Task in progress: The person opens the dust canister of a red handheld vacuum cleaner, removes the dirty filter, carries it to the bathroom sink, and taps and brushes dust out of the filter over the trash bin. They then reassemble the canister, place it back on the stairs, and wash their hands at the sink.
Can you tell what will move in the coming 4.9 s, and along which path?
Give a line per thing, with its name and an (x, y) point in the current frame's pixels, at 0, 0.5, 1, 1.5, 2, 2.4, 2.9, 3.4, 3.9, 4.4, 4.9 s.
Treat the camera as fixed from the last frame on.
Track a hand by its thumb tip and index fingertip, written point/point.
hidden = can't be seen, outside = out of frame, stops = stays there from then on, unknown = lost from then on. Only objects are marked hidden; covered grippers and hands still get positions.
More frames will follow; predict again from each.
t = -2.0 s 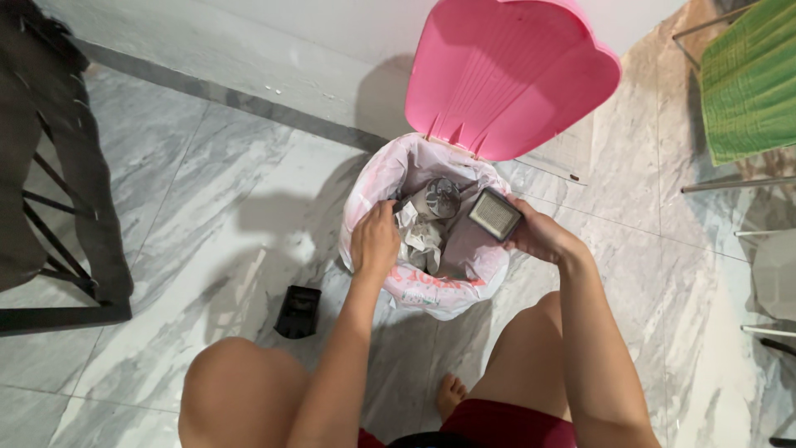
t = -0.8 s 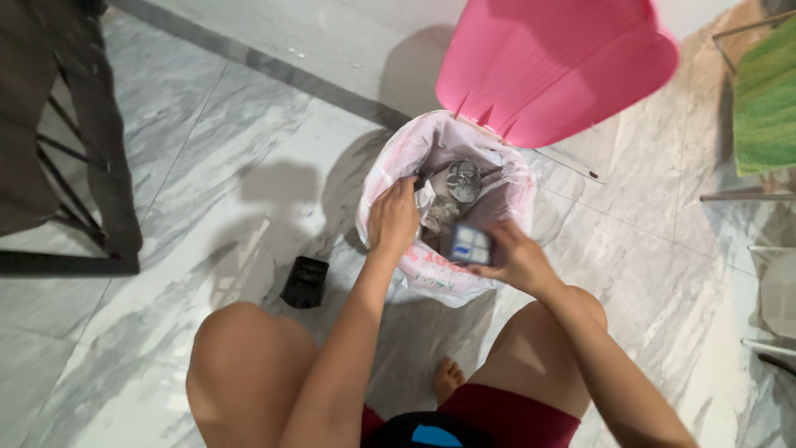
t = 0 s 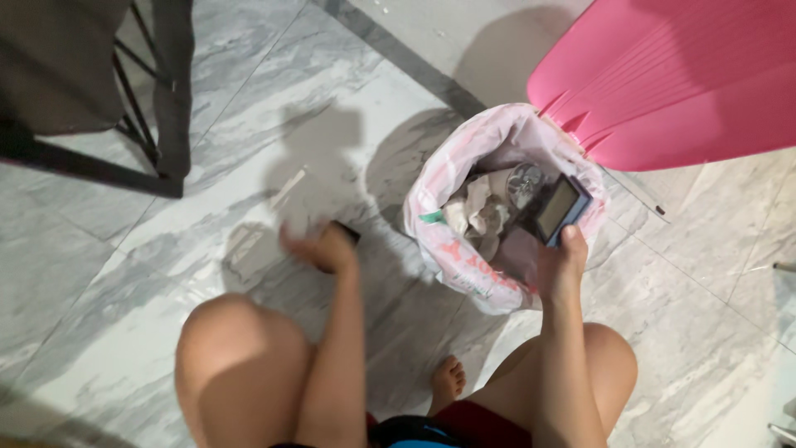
black dust canister: (343, 236) (329, 221) (548, 123) (598, 189) (622, 209) (601, 214) (569, 218) (604, 252) (576, 207) (602, 197) (599, 178)
blue-framed pleated filter: (561, 209) (546, 239) (549, 233) (524, 236) (535, 250) (587, 268) (594, 262) (631, 194) (637, 118) (694, 87) (670, 89)
black foam filter pad: hidden hidden (565, 241) hidden hidden hidden hidden hidden (615, 118) (656, 84) (634, 88)
left hand: (322, 218)/(285, 222) (319, 217)/(295, 229) (489, 142)/(452, 73) (535, 196)/(526, 128) (537, 208)/(534, 140) (494, 215)/(526, 184) (459, 229)/(504, 224) (484, 237)/(504, 229) (468, 209)/(478, 174) (488, 198)/(497, 169) (499, 198)/(488, 161)
right hand: (572, 228)/(554, 205) (550, 252)/(551, 235) (535, 249)/(561, 225) (529, 262)/(538, 178) (531, 275)/(540, 186) (572, 290)/(595, 225) (583, 281)/(606, 228) (607, 208)/(653, 181) (703, 132)/(684, 84) outside (749, 110)/(745, 51)

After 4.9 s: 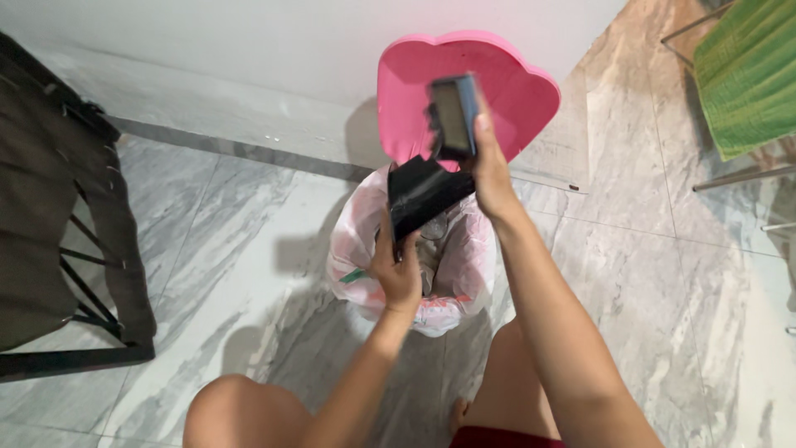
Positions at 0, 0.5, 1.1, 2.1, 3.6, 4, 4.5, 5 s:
black dust canister: (425, 193) (413, 193) (466, 219) (455, 256) (419, 233) (417, 243) (474, 257) (467, 266)
blue-framed pleated filter: (455, 116) (522, 76) (405, 127) (550, 36) (532, 86) (543, 83) (534, 84) (531, 92)
black foam filter pad: (434, 124) (491, 102) hidden (535, 54) (553, 83) (559, 91) (551, 92) (550, 91)
pink trash bin lid: (479, 87) (479, 87) (479, 87) (451, 113) (440, 123) stops
left hand: (404, 236)/(381, 211) (387, 217)/(400, 209) (435, 252)/(463, 253) (420, 269)/(437, 266) (387, 276)/(392, 248) (421, 272)/(381, 236) (428, 275)/(467, 249) (432, 265)/(477, 271)
right hand: (498, 111)/(487, 76) (555, 82)/(530, 49) (411, 163)/(396, 146) (557, 53)/(578, 19) (537, 106)/(577, 65) (544, 115)/(578, 76) (534, 114)/(569, 76) (535, 116)/(574, 75)

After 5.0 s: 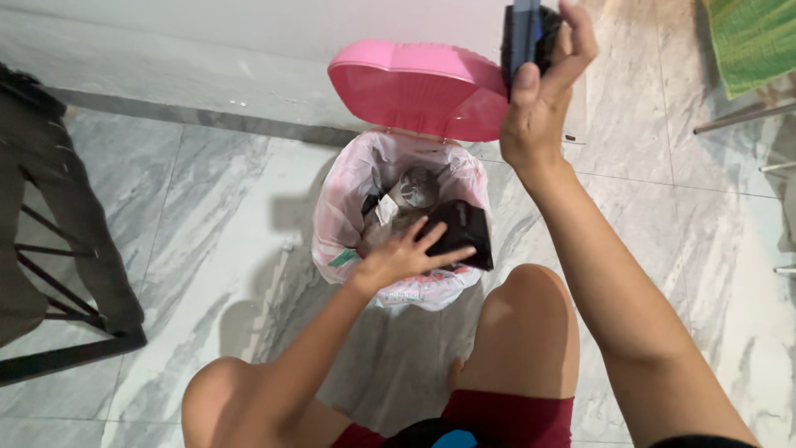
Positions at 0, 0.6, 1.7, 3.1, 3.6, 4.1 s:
black dust canister: (458, 234) (268, 251) (332, 319) hidden hidden hidden
blue-framed pleated filter: (525, 37) (500, 212) (513, 166) hidden hidden hidden
black foam filter pad: (547, 35) (483, 201) (476, 200) hidden hidden hidden
pink trash bin lid: (419, 90) (411, 169) (392, 197) stops
left hand: (422, 234)/(468, 239) (314, 281)/(226, 279) (349, 319)/(312, 288) unknown
right hand: (529, 68)/(576, 13) (493, 257)/(526, 212) (562, 142)/(495, 158) unknown

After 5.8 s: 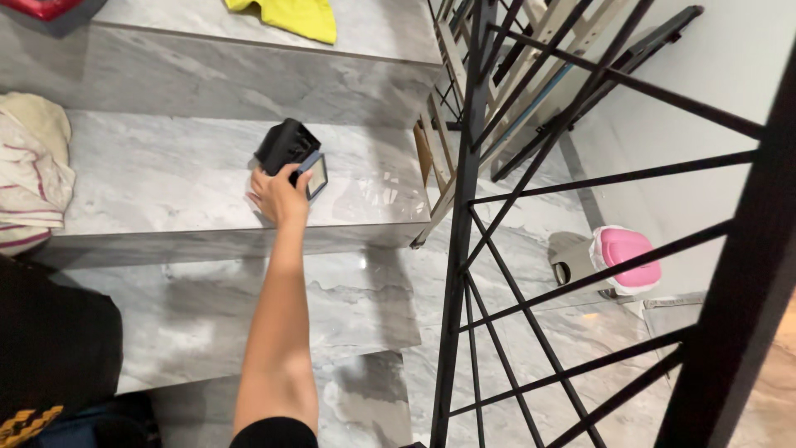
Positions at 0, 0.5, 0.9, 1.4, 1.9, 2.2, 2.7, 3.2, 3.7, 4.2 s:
black dust canister: (285, 147) (276, 148) (266, 167) (277, 180) (277, 180) hidden hidden hidden hidden hidden
left hand: (313, 166)/(296, 160) (308, 174)/(283, 153) (311, 188)/(278, 151) (375, 231)/(343, 192) outside outside outside outside outside outside

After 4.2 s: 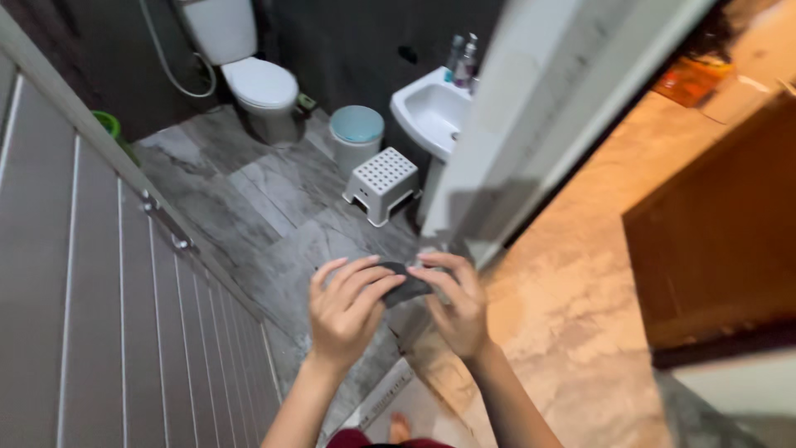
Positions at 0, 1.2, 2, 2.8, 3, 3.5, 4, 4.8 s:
black foam filter pad: (400, 283) (395, 120) (444, 165) (458, 157) stops
left hand: (376, 294)/(393, 278) (398, 119)/(390, 121) (449, 165)/(446, 169) (461, 158)/(462, 165) (462, 154)/(463, 159) (456, 152)/(458, 157) stops
right hand: (426, 290)/(416, 270) (478, 122)/(490, 119) (473, 121)/(475, 111) (465, 141)/(464, 144) (468, 145)/(465, 149) (462, 143)/(463, 146) (469, 141)/(470, 142) (469, 145)/(469, 148)

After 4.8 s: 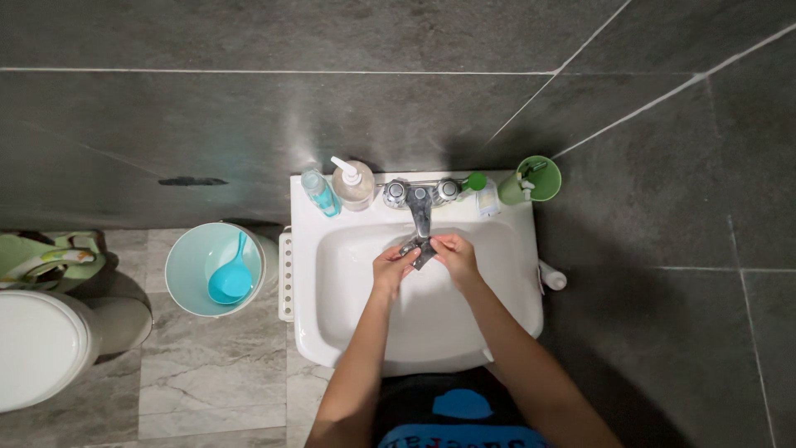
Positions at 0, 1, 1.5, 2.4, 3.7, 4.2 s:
black foam filter pad: (420, 253) (423, 250) (416, 253) (419, 249) (423, 252) (398, 246)
left hand: (416, 250)/(412, 244) (405, 236)/(422, 238) (400, 237)/(416, 240) (414, 238)/(416, 239) (409, 239)/(416, 243) (389, 236)/(395, 236)

